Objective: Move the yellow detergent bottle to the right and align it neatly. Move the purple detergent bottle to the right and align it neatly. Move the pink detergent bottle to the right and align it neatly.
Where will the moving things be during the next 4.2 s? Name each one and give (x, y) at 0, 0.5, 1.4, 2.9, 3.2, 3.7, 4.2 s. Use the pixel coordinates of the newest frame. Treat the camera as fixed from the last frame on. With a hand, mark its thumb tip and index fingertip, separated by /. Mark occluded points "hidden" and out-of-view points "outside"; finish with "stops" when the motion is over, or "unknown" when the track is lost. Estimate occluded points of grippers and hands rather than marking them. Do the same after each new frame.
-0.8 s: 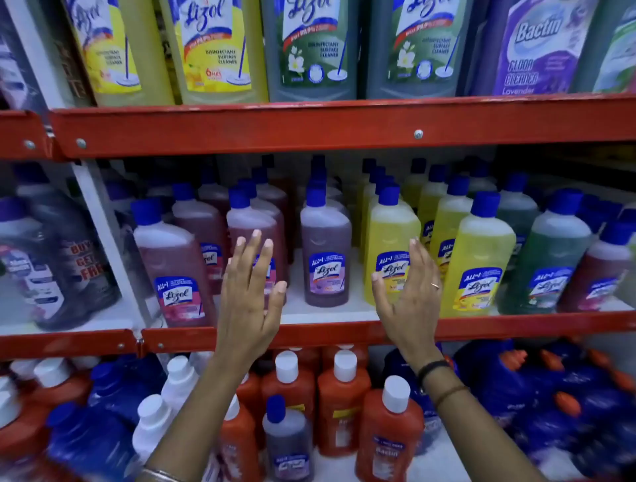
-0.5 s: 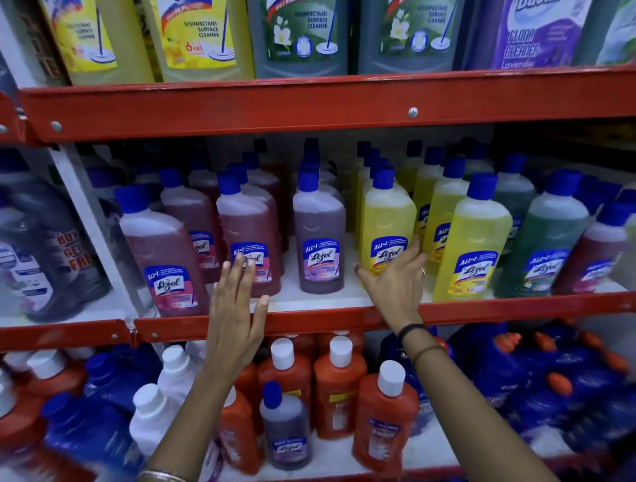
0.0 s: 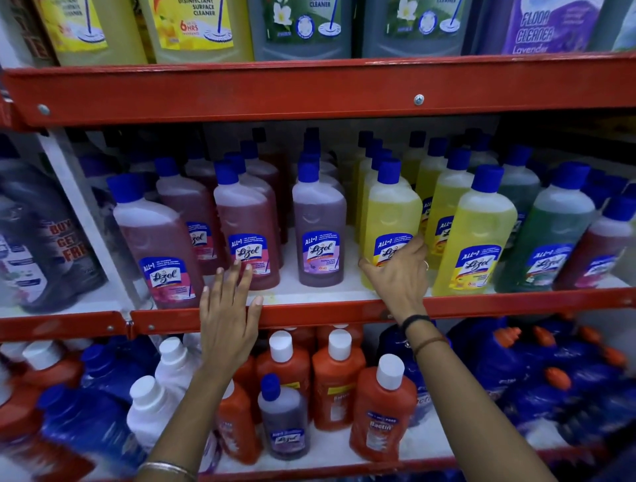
yellow Lizol bottle with blue cap: (391, 223) (400, 234) stops
purple Lizol bottle with blue cap: (319, 227) (319, 227) (320, 224) (325, 241) stops
pink Lizol bottle with blue cap: (245, 229) (245, 229) (245, 229) (250, 224) (251, 228) (249, 241) (237, 244)
left hand: (255, 297)/(247, 269) (258, 302)/(249, 272) (258, 316)/(240, 283) (219, 343)/(200, 307) (219, 345)/(198, 306) (218, 344)/(197, 307) (201, 284)/(199, 255)
right hand: (360, 258)/(416, 236) (367, 272)/(429, 246) (293, 258)/(343, 240) (219, 262)/(281, 238) (221, 269)/(274, 250) (219, 284)/(272, 263) (243, 280)/(272, 261)

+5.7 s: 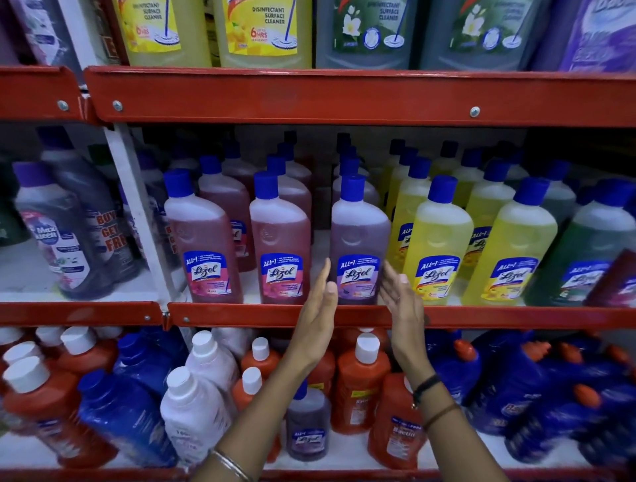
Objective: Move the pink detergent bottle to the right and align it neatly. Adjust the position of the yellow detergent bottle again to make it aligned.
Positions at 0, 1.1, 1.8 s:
left hand: (335, 280)/(329, 258) (430, 283)/(412, 255) (428, 274)/(406, 252)
right hand: (399, 276)/(382, 259) (482, 276)/(464, 255) (488, 275)/(456, 262)

